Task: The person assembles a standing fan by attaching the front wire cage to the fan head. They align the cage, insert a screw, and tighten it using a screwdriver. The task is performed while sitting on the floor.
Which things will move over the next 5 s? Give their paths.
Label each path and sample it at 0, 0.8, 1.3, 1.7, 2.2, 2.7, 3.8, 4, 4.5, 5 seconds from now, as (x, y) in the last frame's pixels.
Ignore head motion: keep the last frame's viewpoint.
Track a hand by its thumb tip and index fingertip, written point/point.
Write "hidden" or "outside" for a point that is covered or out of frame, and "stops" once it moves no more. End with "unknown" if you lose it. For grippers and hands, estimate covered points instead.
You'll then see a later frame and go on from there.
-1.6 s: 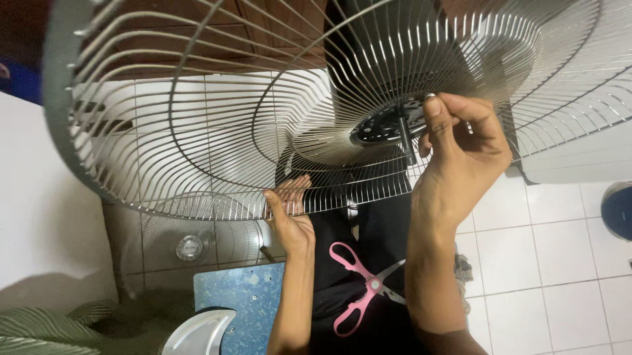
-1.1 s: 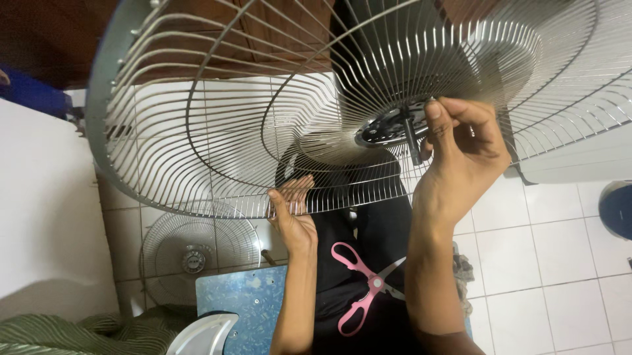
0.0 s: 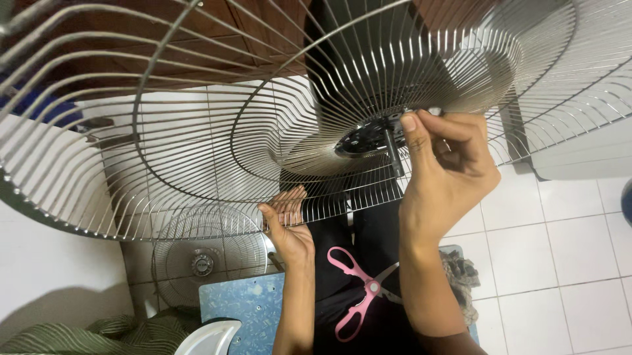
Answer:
right hand: (405, 118)/(419, 122) (409, 119)/(420, 118) (410, 114)/(419, 116) (405, 118)/(427, 114) (410, 116)/(420, 116) (411, 120)/(428, 114) (409, 120)/(422, 114) (410, 116)/(417, 119) (399, 121)/(422, 121) (413, 120)/(435, 117)

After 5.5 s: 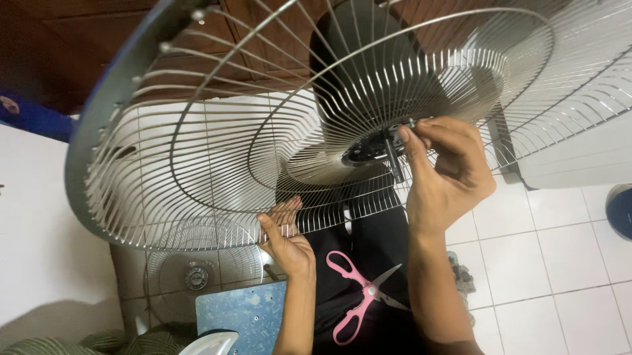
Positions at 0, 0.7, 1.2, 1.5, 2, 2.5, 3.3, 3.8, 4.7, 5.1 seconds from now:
round wire fan cage with open hub: (374, 145) (371, 151) (372, 150) (372, 149) (372, 152) (374, 149) (379, 145) (384, 139) (366, 126) (384, 119)
left hand: (259, 215)/(285, 204) (253, 222)/(280, 208) (255, 219)/(279, 207) (255, 218)/(281, 206) (250, 221)/(277, 208) (253, 217)/(276, 204) (252, 218)/(275, 205) (256, 211)/(277, 202) (268, 223)/(286, 210) (303, 240)/(298, 209)
right hand: (405, 132)/(423, 132) (405, 134)/(424, 129) (403, 135)/(421, 130) (406, 135)/(417, 133) (409, 133)/(420, 128) (412, 133)/(422, 125) (413, 125)/(420, 127) (438, 147)/(451, 142) (518, 172)/(504, 162) (520, 187)/(504, 173)

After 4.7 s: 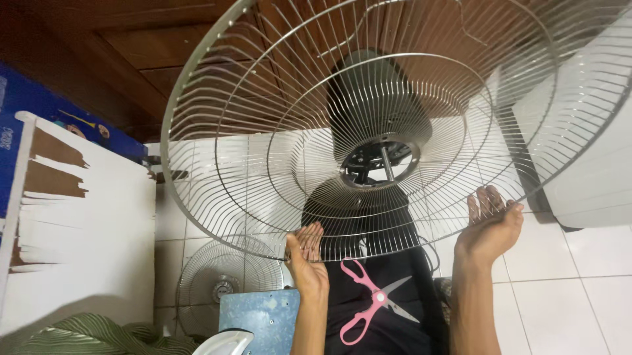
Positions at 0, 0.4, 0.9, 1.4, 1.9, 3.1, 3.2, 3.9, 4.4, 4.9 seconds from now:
round wire fan cage with open hub: (378, 158) (394, 151) (385, 153) (383, 163) (384, 175) (382, 187) (382, 188) (390, 194) (385, 194) (385, 193)
left hand: (288, 235)/(305, 227) (315, 248)/(313, 222) (315, 240)/(321, 223) (320, 236)/(336, 222) (322, 247)/(333, 223) (322, 253)/(336, 227) (322, 253)/(335, 227) (322, 256)/(336, 229) stops
right hand: (521, 206)/(510, 198) (525, 221)/(512, 209) (508, 221)/(497, 214) (512, 221)/(505, 217) (434, 206)/(442, 196) (393, 172)/(406, 166) (393, 172)/(405, 166) (402, 174)/(412, 168) stops

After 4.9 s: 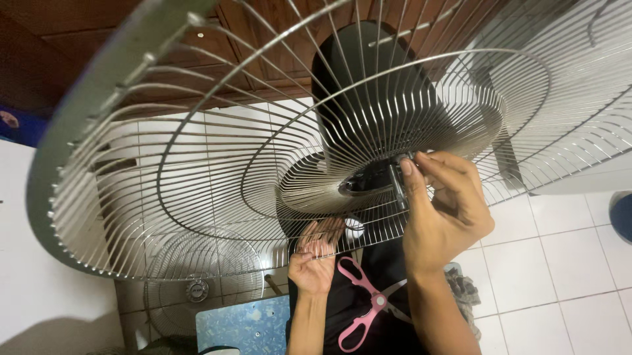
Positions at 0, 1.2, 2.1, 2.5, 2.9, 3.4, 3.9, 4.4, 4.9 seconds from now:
round wire fan cage with open hub: (373, 174) (373, 171) (380, 169) (382, 168) (387, 169) (384, 172) stops
small metal screw: (411, 156) (414, 152) (417, 151) (417, 149) (423, 152) (422, 155) stops
left hand: (307, 254)/(316, 221) (298, 236)/(309, 211) stops
right hand: (407, 164)/(422, 157) (413, 161)/(421, 154) (413, 158)/(423, 153) (413, 155)/(425, 153) (420, 156)/(427, 158) (420, 162)/(430, 159) stops

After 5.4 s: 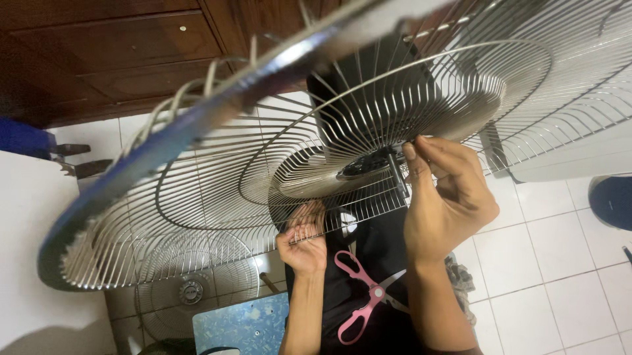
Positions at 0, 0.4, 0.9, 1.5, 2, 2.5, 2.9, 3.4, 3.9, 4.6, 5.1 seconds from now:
round wire fan cage with open hub: (371, 161) (374, 159) (377, 158) (360, 138) (385, 128) (358, 140) (352, 143) (358, 179) (372, 169) (380, 174) (378, 173)
small metal screw: (412, 141) (413, 139) hidden hidden hidden hidden hidden hidden hidden (420, 164) (391, 157)
left hand: (288, 230)/(302, 205) (290, 230)/(305, 206) (292, 231)/(305, 206) (283, 239)/(296, 214) (294, 237)/(308, 211) (277, 228)/(288, 208) (250, 226)/(268, 201) (195, 259)/(112, 253) (152, 208)/(158, 203) (100, 256)/(126, 238) (79, 270)/(118, 255)
right hand: (410, 149)/(419, 146) (412, 149)/(421, 142) (415, 141)/(428, 134) (521, 201)/(512, 198) (550, 192)/(536, 186) (518, 170)/(502, 159) (505, 175)/(488, 162) (501, 180)/(485, 169) (512, 182)/(497, 176) (409, 173)/(434, 166) (384, 167)/(405, 159)

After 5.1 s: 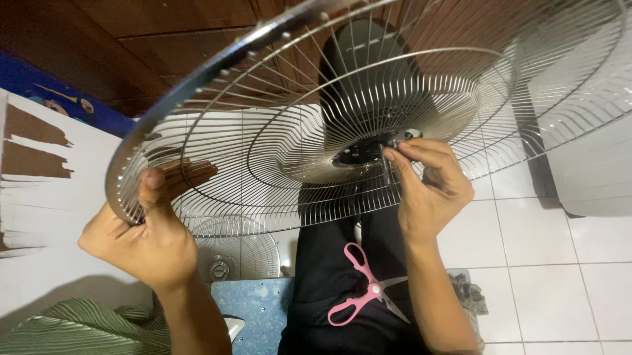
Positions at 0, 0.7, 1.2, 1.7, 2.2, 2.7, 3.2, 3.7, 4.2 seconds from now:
small metal screw: (394, 144) (391, 138) (394, 134) (400, 132) (399, 131) (397, 131) hidden hidden hidden
left hand: (152, 167)/(174, 174) (145, 171)/(172, 193) (146, 175)/(158, 170) (156, 171)/(161, 161) (161, 170)/(167, 166) (160, 173)/(168, 167) (169, 169)/(172, 172) (176, 167)/(174, 172) (176, 186)/(174, 189)
right hand: (387, 153)/(405, 145) (388, 146)/(399, 137) (395, 144)/(404, 135) (396, 135)/(411, 131) (395, 131)/(414, 129) (395, 135)/(406, 131) (402, 135)/(420, 138) (402, 138)/(411, 137) (398, 145)/(407, 139)

